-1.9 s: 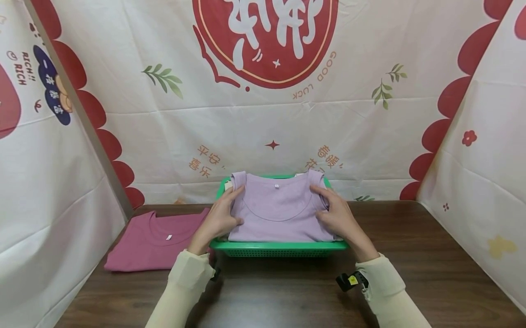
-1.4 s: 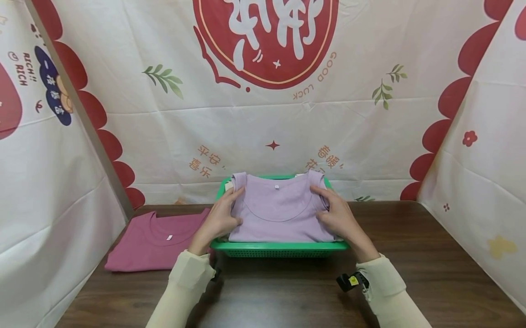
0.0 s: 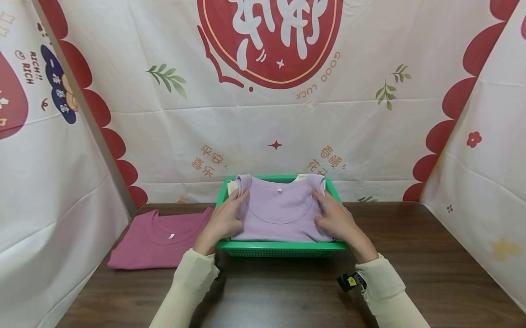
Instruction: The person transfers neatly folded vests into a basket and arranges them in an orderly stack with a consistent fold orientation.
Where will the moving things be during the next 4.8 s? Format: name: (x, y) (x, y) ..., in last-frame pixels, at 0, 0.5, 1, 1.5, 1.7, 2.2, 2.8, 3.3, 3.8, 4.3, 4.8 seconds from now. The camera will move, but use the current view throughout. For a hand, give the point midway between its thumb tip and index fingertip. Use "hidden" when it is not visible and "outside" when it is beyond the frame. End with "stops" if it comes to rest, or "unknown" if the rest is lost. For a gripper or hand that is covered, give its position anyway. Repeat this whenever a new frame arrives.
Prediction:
left hand: (251, 205) (254, 205) (256, 205) (258, 206) (258, 207) (259, 208) (260, 206) (262, 209) (262, 210) (262, 210) (257, 207)
right hand: (323, 203) (321, 206) (319, 207) (321, 209) (324, 219) (319, 215) (320, 215) (319, 216) (318, 216) (316, 213) (316, 209)

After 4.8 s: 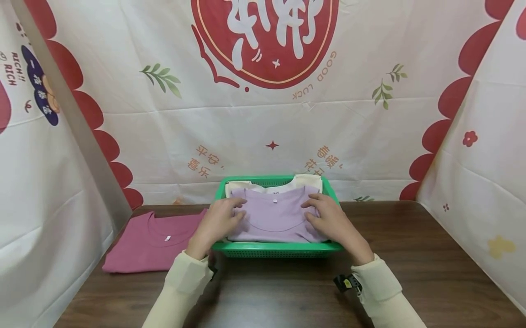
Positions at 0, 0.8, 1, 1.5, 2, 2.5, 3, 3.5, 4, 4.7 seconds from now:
folded dark pink vest: (158, 244) (158, 244) (158, 244) (158, 244) (158, 244) (158, 244) (158, 244) (161, 249) (161, 256) (161, 255)
left hand: (254, 208) (230, 200) (226, 200) (203, 210) (170, 216) (158, 226) (156, 229) (152, 235) (148, 238) (138, 244)
right hand: (313, 210) (317, 204) (320, 202) (305, 212) (237, 222) (190, 243) (199, 263) (204, 275) (200, 267) (201, 271)

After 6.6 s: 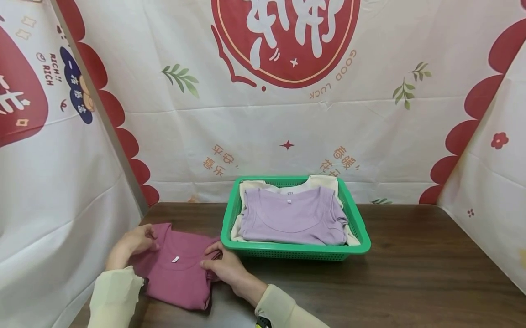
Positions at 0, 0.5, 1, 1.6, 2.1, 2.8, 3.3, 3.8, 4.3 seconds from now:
folded dark pink vest: (177, 267) (179, 268) (177, 269) (181, 248) (196, 231) (220, 225) (242, 215) (267, 205) (285, 202)
left hand: (163, 240) (160, 243) (156, 238) (166, 223) (175, 209) (192, 203) (209, 198) (232, 191) (249, 187)
right hand: (210, 260) (213, 261) (205, 260) (208, 242) (232, 218) (264, 205) (289, 193) (316, 187) (333, 184)

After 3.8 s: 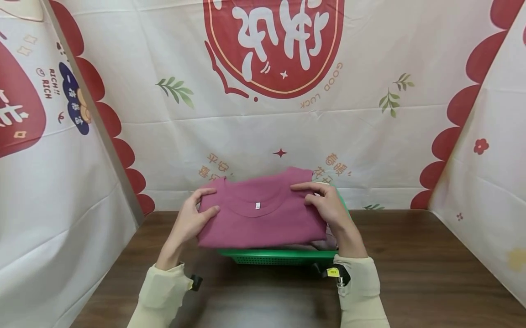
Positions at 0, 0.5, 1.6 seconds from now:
folded dark pink vest: (261, 212) (279, 209) (288, 212)
left hand: (225, 198) (243, 195) (257, 200)
right hand: (307, 193) (324, 190) (331, 197)

